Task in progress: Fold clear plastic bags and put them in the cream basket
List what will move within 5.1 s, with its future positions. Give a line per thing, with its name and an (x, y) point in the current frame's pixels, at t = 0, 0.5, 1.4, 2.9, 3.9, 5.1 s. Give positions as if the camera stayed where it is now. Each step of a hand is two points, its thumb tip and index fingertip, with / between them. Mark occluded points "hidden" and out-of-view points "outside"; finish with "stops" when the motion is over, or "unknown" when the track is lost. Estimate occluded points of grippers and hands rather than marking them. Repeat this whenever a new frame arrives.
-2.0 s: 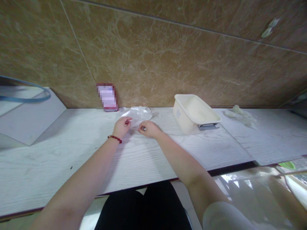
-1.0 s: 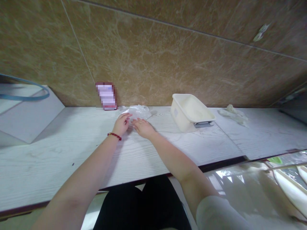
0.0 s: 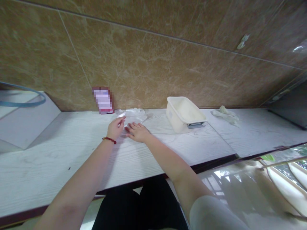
clear plastic bag: (130, 119) (126, 118) (117, 121) (119, 126) (126, 124) (147, 140)
left hand: (124, 121)/(126, 118) (114, 119)/(117, 113) (97, 119)/(97, 110) (110, 128)/(112, 126) (114, 120)/(113, 116) (136, 148)/(136, 147)
right hand: (127, 135)/(126, 128) (127, 135)/(126, 128) (127, 135)/(126, 128) (124, 132)/(125, 124) (139, 115)/(140, 116) (160, 147)/(162, 149)

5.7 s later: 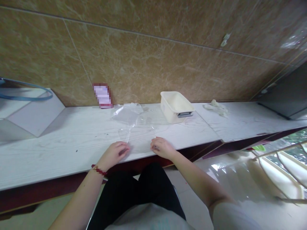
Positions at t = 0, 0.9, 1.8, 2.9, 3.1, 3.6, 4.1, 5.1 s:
left hand: (129, 151)/(131, 150) (129, 157)/(133, 152) (129, 157)/(132, 151) (129, 157)/(132, 152) (130, 157)/(132, 152) (130, 157)/(132, 152) (129, 157)/(132, 152) (151, 145)/(150, 133)
right hand: (153, 149)/(151, 149) (158, 126)/(159, 123) (156, 128)/(155, 129) (155, 130)/(156, 126) (152, 133)/(154, 128) (155, 132)/(152, 130) (155, 136)/(150, 124) (155, 134)/(150, 131)

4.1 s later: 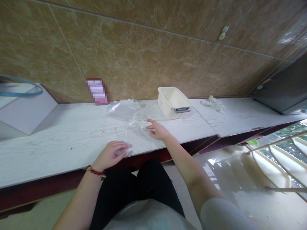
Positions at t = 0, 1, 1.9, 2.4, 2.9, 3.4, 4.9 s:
left hand: (126, 153)/(129, 149) (148, 141)/(148, 129) (148, 140)/(150, 131) (148, 140)/(149, 131) (148, 139)/(149, 131) (147, 138)/(150, 131) (141, 127)/(140, 123)
right hand: (152, 132)/(148, 120) (152, 130)/(147, 127) (145, 120)/(145, 116) (147, 117)/(146, 116) (148, 116)/(147, 111) (147, 117)/(146, 114) (145, 117)/(146, 116)

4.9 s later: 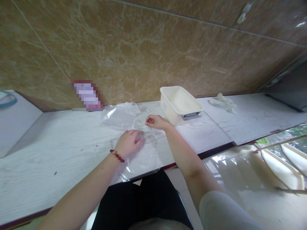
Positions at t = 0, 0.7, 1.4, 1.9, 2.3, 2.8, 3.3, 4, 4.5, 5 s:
left hand: (142, 138)/(141, 133) (141, 139)/(140, 133) (140, 139)/(140, 133) (140, 139)/(140, 134) (141, 139)/(141, 134) (140, 138)/(140, 134) (140, 139)/(141, 133) (146, 143)/(147, 137) (144, 139)/(142, 136) (142, 135)/(143, 135)
right hand: (146, 124)/(147, 123) (146, 125)/(146, 124) (146, 129)/(144, 126) (147, 133)/(140, 128) (148, 131)/(141, 126) (146, 132)/(141, 126) (149, 126)/(143, 122) (148, 126)/(148, 125) (147, 129)/(147, 128) (147, 135)/(144, 133)

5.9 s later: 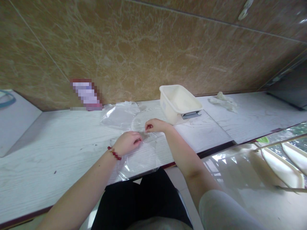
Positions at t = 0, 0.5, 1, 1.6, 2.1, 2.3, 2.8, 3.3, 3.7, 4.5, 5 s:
left hand: (141, 141)/(143, 143) (146, 144)/(147, 138) unknown
right hand: (147, 132)/(147, 131) (147, 132)/(145, 131) (148, 132)/(144, 129) (142, 123)/(142, 120) (138, 123)/(138, 122) (138, 123)/(138, 122) (139, 124)/(137, 116) (137, 122)/(137, 115) (136, 123)/(136, 118) (140, 135)/(140, 134) (141, 137)/(140, 136)

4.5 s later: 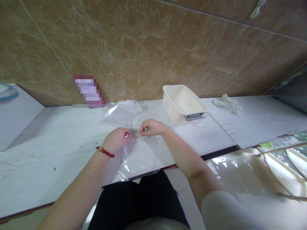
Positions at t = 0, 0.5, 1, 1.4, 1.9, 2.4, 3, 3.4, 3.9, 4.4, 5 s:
left hand: (131, 136)/(130, 136) (137, 136)/(137, 137) (137, 141)/(137, 143) (138, 142)/(140, 144) (140, 144)/(140, 145) (140, 146)/(140, 147) (143, 150)/(142, 150) (142, 154)/(141, 153) (140, 151)/(141, 149) (110, 134)/(109, 137) (114, 140)/(112, 139)
right hand: (141, 135)/(141, 134) (142, 137)/(141, 136) (147, 128)/(142, 129) (146, 128)/(142, 128) (144, 130)/(141, 130) (141, 134)/(139, 133) (141, 136)/(137, 132) (143, 136)/(139, 131) (144, 125)/(142, 125) (137, 123)/(136, 123) (126, 129)/(126, 126)

